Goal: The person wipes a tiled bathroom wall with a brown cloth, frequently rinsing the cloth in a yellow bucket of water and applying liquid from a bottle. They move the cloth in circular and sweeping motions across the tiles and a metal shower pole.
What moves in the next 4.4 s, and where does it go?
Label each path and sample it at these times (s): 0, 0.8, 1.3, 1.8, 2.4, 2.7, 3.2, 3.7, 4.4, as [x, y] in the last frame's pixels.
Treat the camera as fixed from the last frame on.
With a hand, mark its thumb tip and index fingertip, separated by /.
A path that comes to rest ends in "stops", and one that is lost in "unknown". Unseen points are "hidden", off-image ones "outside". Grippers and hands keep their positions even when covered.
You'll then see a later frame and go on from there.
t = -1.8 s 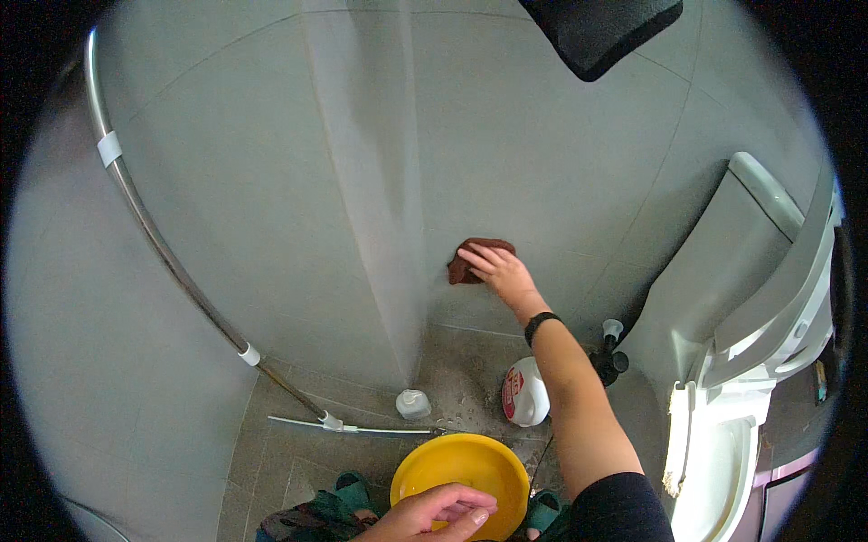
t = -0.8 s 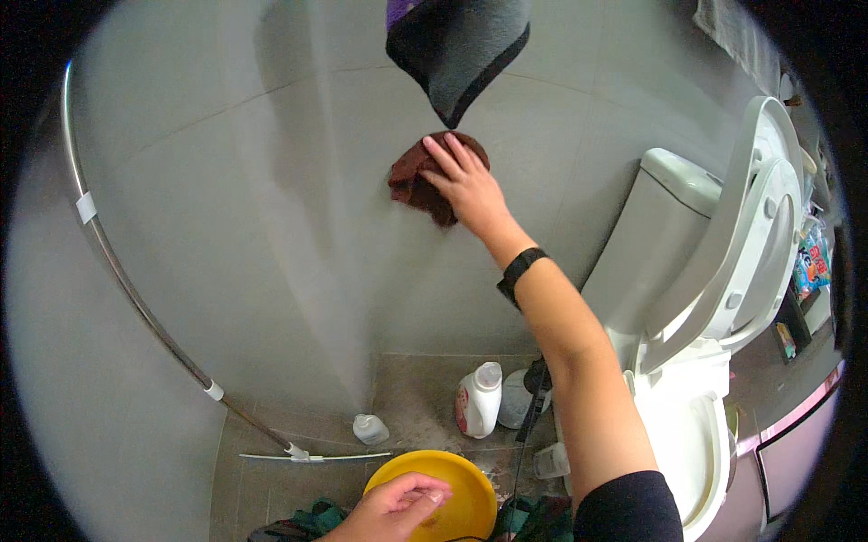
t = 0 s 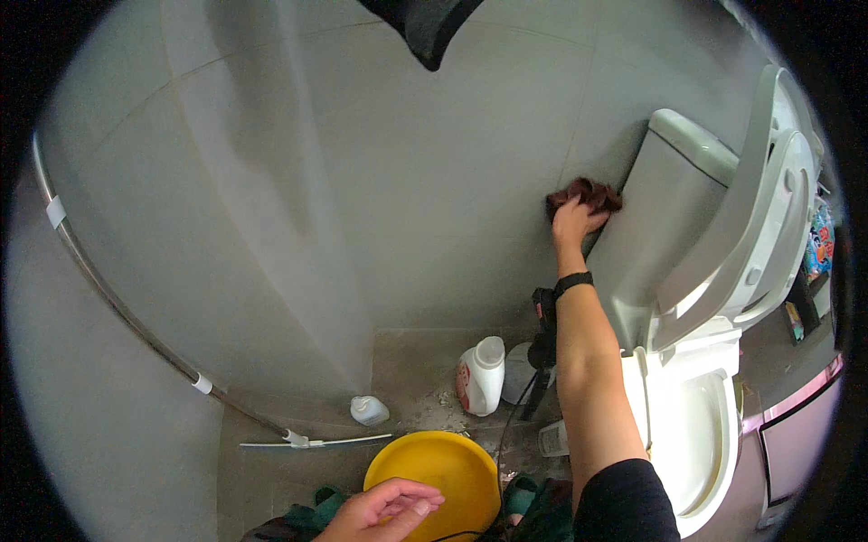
brown cloth: [583, 199] [370, 208] [393, 160] [342, 194] [436, 241] [553, 224] [449, 258] [519, 279] [354, 249]
right hand: [580, 206]/[604, 211] [371, 246]/[370, 226] [399, 187]/[390, 171] [350, 238]/[340, 223] [445, 270]/[440, 255] [536, 243]/[544, 233] [471, 259]/[462, 256] [532, 277]/[526, 277] [366, 243]/[359, 237]

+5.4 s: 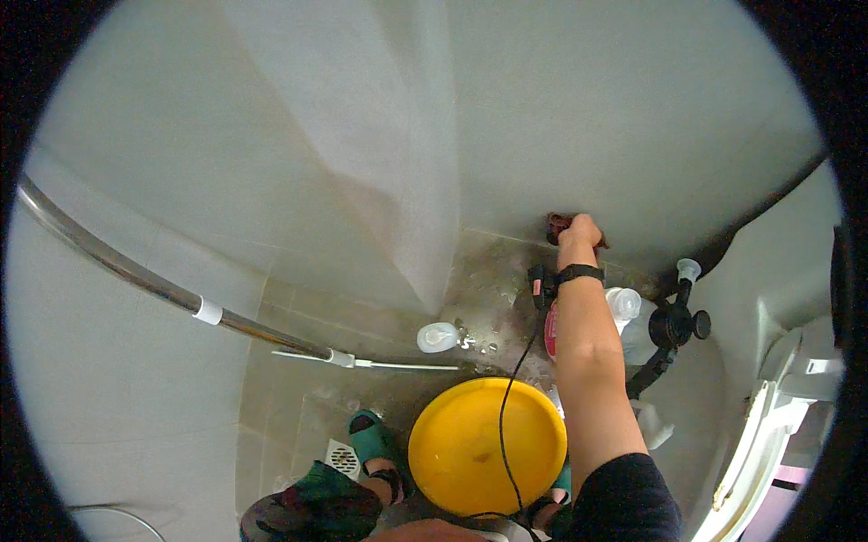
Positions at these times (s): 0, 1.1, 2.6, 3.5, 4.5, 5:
brown cloth: [566, 228] [656, 197] hidden hidden outside [474, 120]
right hand: [558, 226]/[560, 225] [663, 192]/[648, 185] unknown

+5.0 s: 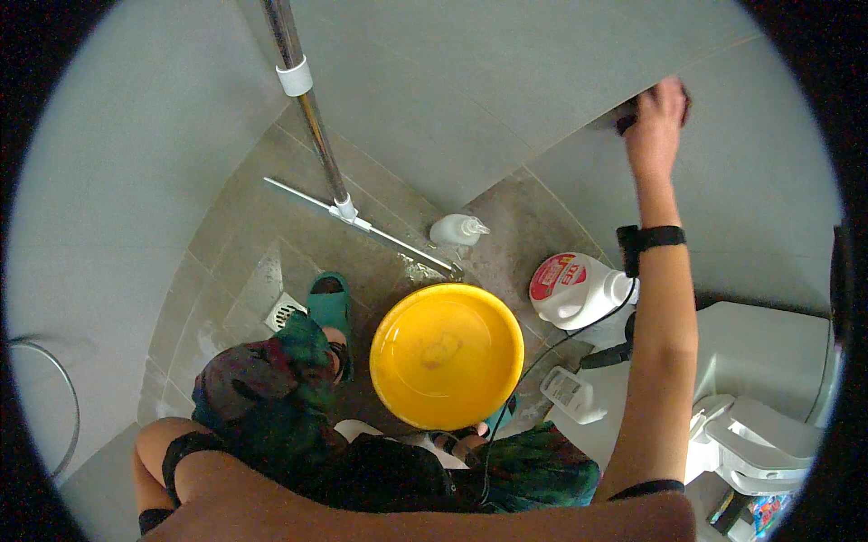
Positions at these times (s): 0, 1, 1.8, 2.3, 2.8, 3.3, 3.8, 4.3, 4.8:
brown cloth: [648, 108] [544, 152] [459, 361] [437, 391] [449, 400] [442, 378] [435, 408] [445, 383] [416, 387]
left hand: outside outside [414, 450]/[425, 436] [431, 394]/[438, 392] [449, 392]/[462, 394] [439, 387]/[453, 392] [446, 395]/[457, 400] [426, 392]/[427, 386] [434, 378]/[447, 387]
right hand: [639, 119]/[638, 101] [542, 168]/[546, 153] [474, 384]/[484, 367] [431, 387]/[429, 377] [469, 383]/[474, 384] [443, 387]/[436, 390] [438, 393]/[441, 394] [454, 394]/[453, 393] [425, 386]/[421, 392]

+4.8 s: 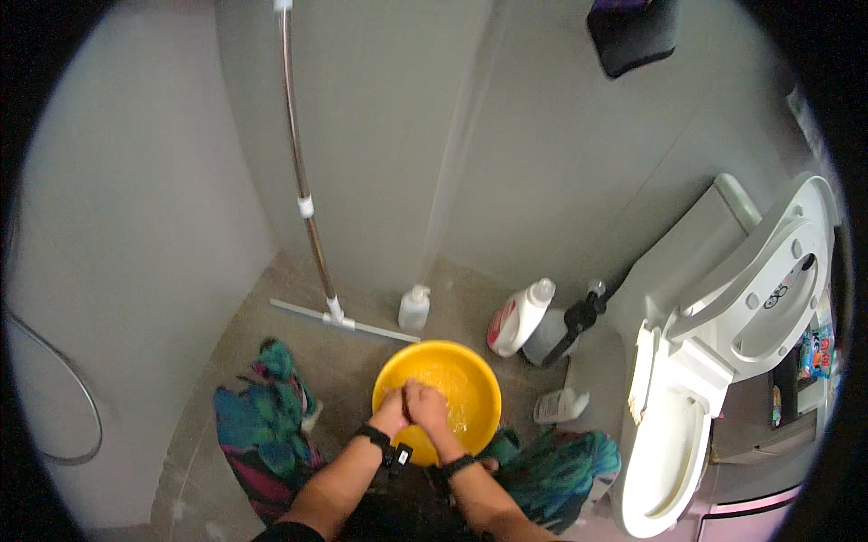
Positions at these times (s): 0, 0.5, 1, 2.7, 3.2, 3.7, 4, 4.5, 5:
brown cloth: [406, 402] [428, 400] [413, 401] [436, 409] [421, 412] [427, 403] [430, 397] [437, 387] [441, 391]
left hand: [417, 394]/[428, 398] [407, 403]/[402, 405] [412, 395]/[423, 398] [450, 415]/[448, 422] [444, 440]/[440, 445] [449, 443]/[444, 447] [447, 444]/[441, 445] [441, 396]/[443, 392] [442, 390]/[447, 389]
right hand: [410, 394]/[411, 409] [446, 410]/[445, 422] [415, 396]/[415, 404] [441, 392]/[432, 393] [419, 400]/[417, 403] [432, 402]/[433, 402] [434, 398]/[436, 397] [465, 388]/[456, 392] [452, 387]/[443, 389]

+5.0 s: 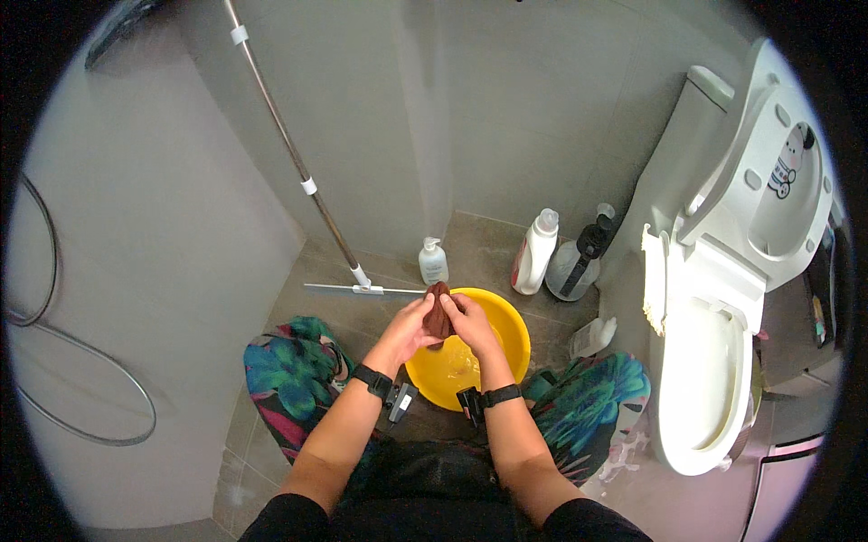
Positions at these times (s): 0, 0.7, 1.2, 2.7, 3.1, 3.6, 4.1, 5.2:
brown cloth: [438, 314] [361, 210] [339, 205] [359, 205] [361, 201] [378, 199] [390, 201] [410, 206]
small white pump bottle: [433, 262] [433, 262] [433, 265] [450, 200] stops
white detergent jug with red label: [534, 253] [534, 253] [534, 253] [519, 250] [474, 214] [462, 197] stops
pressure sprayer with black pump: [578, 263] [578, 263] [578, 263] [578, 263] [578, 263] [578, 263] [572, 258] [507, 222]
left hand: [434, 310]/[445, 313] [350, 208]/[363, 209] [331, 205]/[342, 206] [349, 201]/[362, 202] [353, 197]/[367, 199] [364, 195]/[378, 197] [380, 200]/[394, 199] [400, 204]/[413, 205]
right hand: [445, 308]/[443, 315] [433, 274]/[437, 275] [425, 244]/[429, 238] [517, 259]/[536, 264] [475, 228]/[495, 230] [489, 221]/[512, 215] [558, 263]/[572, 266] [504, 236]/[521, 233]

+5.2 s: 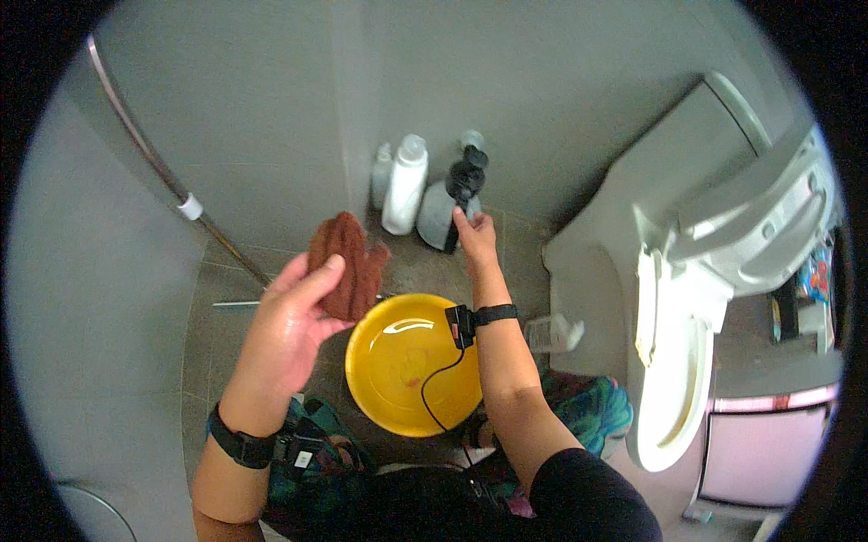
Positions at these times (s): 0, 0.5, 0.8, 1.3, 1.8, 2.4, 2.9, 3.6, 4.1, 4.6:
brown cloth: [347, 267] [358, 288] [355, 273] [331, 245] [293, 260] [296, 351] [410, 439] [449, 354] [417, 267] [383, 232]
clear spray bottle with white trigger: [553, 333] [542, 329] [524, 303] [484, 203] [486, 208] [486, 208] [486, 208] [486, 208] hidden hidden
long metal-handled floor squeegee: [142, 142] [142, 142] [142, 142] [142, 142] [142, 142] [142, 142] [142, 142] [142, 142] [142, 142] [71, 154]
left hand: [331, 273]/[350, 258] [339, 294]/[358, 272] [339, 279]/[358, 262] [320, 250]/[336, 237] [266, 264]/[298, 249] [264, 387]/[299, 355] [376, 497]/[358, 484] [464, 358]/[432, 310] [151, 208]/[140, 206] [117, 237]/[122, 240]
right hand: [456, 233]/[476, 227] [556, 329]/[590, 335] [534, 308]/[558, 300] [491, 196]/[507, 189] [488, 181]/[493, 175] [352, 322]/[363, 328] [426, 324]/[424, 334] [495, 270]/[407, 297] [481, 219]/[410, 232] [450, 186]/[389, 198]

